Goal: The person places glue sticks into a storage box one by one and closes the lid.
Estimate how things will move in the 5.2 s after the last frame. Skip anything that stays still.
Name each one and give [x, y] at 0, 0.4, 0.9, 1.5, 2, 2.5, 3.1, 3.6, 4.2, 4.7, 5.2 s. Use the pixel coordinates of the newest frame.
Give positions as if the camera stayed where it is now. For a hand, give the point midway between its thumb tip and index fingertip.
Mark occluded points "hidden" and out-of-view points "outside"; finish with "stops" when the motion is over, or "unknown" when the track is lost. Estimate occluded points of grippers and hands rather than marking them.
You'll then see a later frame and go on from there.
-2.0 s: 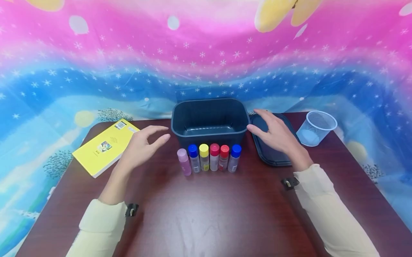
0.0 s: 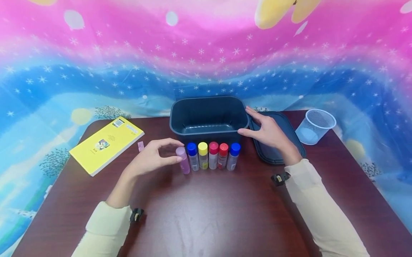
pink glue stick: [183, 161] [183, 160] [180, 155] [171, 142] [175, 137] [180, 124] [185, 111] [190, 109] [193, 114] [197, 116] [200, 117]
left hand: [185, 153] [185, 153] [178, 147] [162, 134] [160, 129] [161, 116] [171, 106] [180, 100] [193, 102] [199, 103] [204, 105]

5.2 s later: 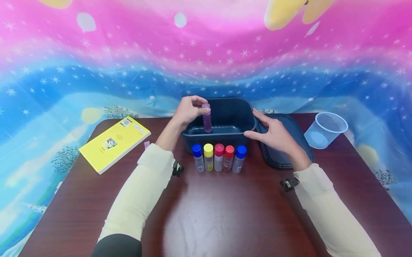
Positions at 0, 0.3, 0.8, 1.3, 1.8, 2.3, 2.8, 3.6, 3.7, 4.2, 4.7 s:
left hand: [211, 106] [212, 107] [214, 109] [213, 110] [211, 107] [208, 106] [197, 108] [191, 120] [191, 123] [197, 137] [200, 148]

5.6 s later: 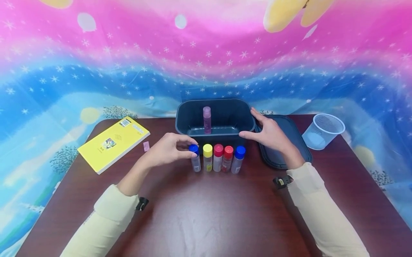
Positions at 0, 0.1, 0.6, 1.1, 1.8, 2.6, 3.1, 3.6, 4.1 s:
blue-capped glue stick: [195, 158] [194, 158] [193, 151] [188, 141] [188, 131] [192, 120] [196, 122] [203, 122] [206, 124]
left hand: [199, 152] [198, 152] [192, 143] [182, 133] [174, 121] [181, 112] [195, 112] [205, 113] [210, 115]

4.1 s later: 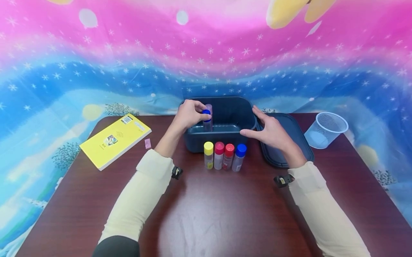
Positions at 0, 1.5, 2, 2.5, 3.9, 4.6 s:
left hand: [211, 113] [207, 109] [204, 116] [199, 124] [212, 149] [208, 149]

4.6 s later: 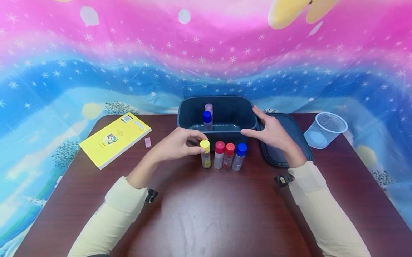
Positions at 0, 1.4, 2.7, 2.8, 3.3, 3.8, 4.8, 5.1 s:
yellow-capped glue stick: [205, 154] [195, 125] [203, 120] [204, 122] [205, 125] [204, 127] [201, 126] [201, 125]
left hand: [209, 148] [180, 114] [204, 114] [205, 115] [207, 122] [206, 125] [204, 122] [202, 120]

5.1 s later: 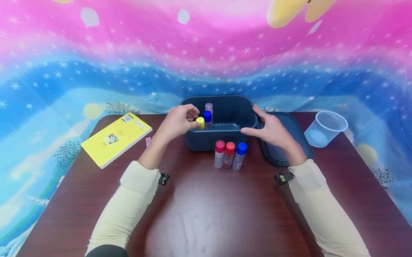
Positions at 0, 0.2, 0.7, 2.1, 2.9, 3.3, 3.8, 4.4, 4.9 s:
blue-capped glue stick: [239, 156] [239, 156] [239, 156] [239, 156] [241, 156] [246, 148] [249, 137] [248, 127] [245, 113]
left hand: [202, 120] [201, 119] [195, 110] [183, 109] stops

